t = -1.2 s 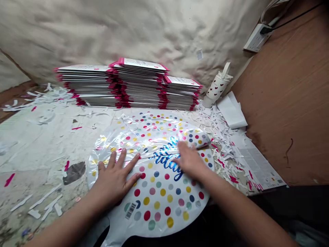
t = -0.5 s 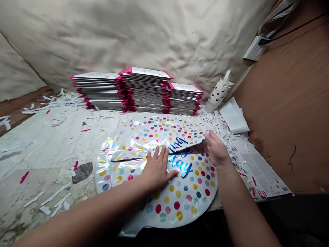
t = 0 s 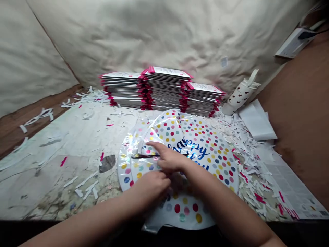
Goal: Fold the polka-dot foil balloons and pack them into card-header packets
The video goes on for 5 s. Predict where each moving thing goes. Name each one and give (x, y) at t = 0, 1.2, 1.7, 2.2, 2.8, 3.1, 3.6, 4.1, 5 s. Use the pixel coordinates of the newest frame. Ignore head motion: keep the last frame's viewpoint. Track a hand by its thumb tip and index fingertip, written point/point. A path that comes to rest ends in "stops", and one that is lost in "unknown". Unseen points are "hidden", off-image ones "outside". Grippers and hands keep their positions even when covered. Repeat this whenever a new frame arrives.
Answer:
polka-dot happy birthday foil balloon: (177, 168) hidden (181, 172) (180, 169) (182, 159) (179, 156) (176, 152) (182, 154) (190, 163)
left hand: (167, 182)/(170, 177) (157, 146)/(152, 135) (156, 122)/(157, 131) unknown

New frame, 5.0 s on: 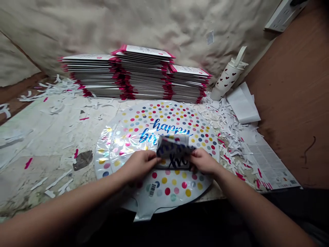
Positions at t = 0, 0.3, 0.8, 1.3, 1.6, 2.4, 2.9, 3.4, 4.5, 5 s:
polka-dot happy birthday foil balloon: (174, 153) (166, 150) (165, 150) (165, 142) (165, 147) (183, 168) (205, 132) (181, 139) (173, 146) (171, 153)
white and pink card packet: (270, 165) (270, 165) (270, 165) (273, 157) (269, 147) (187, 153) (177, 186) (160, 197) (166, 198) (164, 197)
left hand: (159, 162)/(158, 168) (164, 154)/(162, 156) (158, 147)/(157, 148) (161, 139)/(165, 137) (161, 143)/(162, 137) (167, 158)/(181, 155) (174, 196)/(180, 189) (178, 168)/(167, 158) (179, 167)/(178, 170) (175, 165)/(179, 165)
right hand: (186, 157)/(183, 161) (171, 149)/(169, 138) (161, 152)/(160, 139) (252, 158)/(268, 153) (278, 160)/(273, 162) (194, 161)/(184, 146) (206, 133)/(204, 127) (185, 136)/(183, 133) (160, 133)/(169, 137) (169, 139)/(163, 138)

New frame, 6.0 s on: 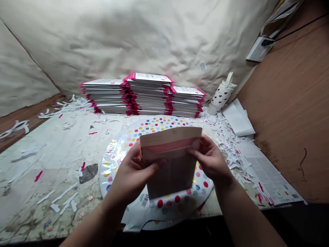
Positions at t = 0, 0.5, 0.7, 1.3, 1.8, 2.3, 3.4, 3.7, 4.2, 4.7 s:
white and pink card packet: (171, 163) (172, 178) (171, 180) (177, 180) (160, 167) (163, 165) (166, 159) (167, 158) (176, 165) (138, 60)
left hand: (163, 162)/(159, 141) (162, 177)/(159, 195) (164, 178)/(159, 195) (164, 178)/(162, 195) (141, 178)/(140, 157) (157, 200)/(163, 191) (156, 171)/(155, 173) (158, 173)/(157, 180) (152, 175)/(164, 166) (147, 70)/(158, 64)
right hand: (189, 149)/(188, 140) (167, 173)/(163, 176) (167, 172)/(164, 175) (193, 154)/(187, 152) (176, 172)/(164, 166) (175, 194)/(171, 192) (170, 189)/(162, 182) (164, 184)/(165, 174) (191, 167)/(190, 148) (206, 139)/(208, 129)

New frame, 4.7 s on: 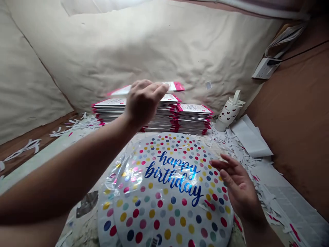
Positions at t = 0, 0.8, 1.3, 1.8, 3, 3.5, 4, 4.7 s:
polka-dot happy birthday foil balloon: (172, 185) (172, 185) (180, 191) (178, 189) (182, 186) (178, 190) (176, 188) (169, 194)
white and pink card packet: (149, 89) (160, 97) stops
left hand: (157, 96)/(168, 90) outside/(186, 222) outside outside (162, 235)/(163, 236) outside/(158, 228) outside/(150, 233) (119, 242)/(144, 212)
right hand: (223, 170)/(223, 155) outside/(197, 229) outside (218, 187)/(223, 171) (178, 241)/(175, 237) outside/(167, 245) (222, 191)/(216, 178) (236, 227)/(218, 200)

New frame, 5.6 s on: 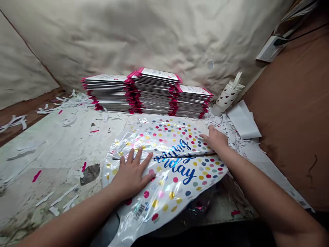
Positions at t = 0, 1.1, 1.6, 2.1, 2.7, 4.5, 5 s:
polka-dot happy birthday foil balloon: (164, 172) (166, 178) (170, 180) (170, 167) (172, 164) (162, 182) (187, 186)
left hand: (154, 174)/(152, 155) (175, 176)/(171, 156) (187, 177)/(178, 154) (163, 186)/(164, 176) (122, 161)/(126, 160) (128, 124)/(136, 125) (143, 141)/(154, 135)
right hand: (197, 135)/(202, 132) (204, 169)/(203, 156) (193, 137)/(202, 124) (149, 167)/(139, 152) (146, 166)/(137, 154) (179, 207)/(167, 203) (214, 230)/(206, 218)

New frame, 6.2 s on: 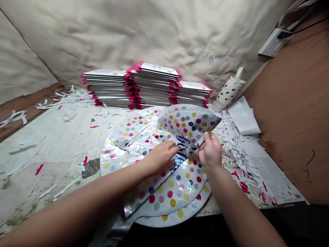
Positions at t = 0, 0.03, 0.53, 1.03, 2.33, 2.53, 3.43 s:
polka-dot happy birthday foil balloon: (170, 151) (170, 151) (164, 155) (158, 147) (155, 171) (158, 170) (156, 164)
left hand: (175, 163)/(177, 152) (174, 163)/(176, 146) (186, 177)/(186, 156) (164, 189)/(169, 173) (167, 160)/(175, 155) (173, 161)/(179, 151) (169, 162)/(173, 150)
right hand: (205, 132)/(205, 136) (206, 132)/(206, 135) (205, 130)/(206, 130) (173, 172)/(159, 163) (177, 171)/(167, 170) (182, 176)/(171, 174) (185, 173)/(183, 178)

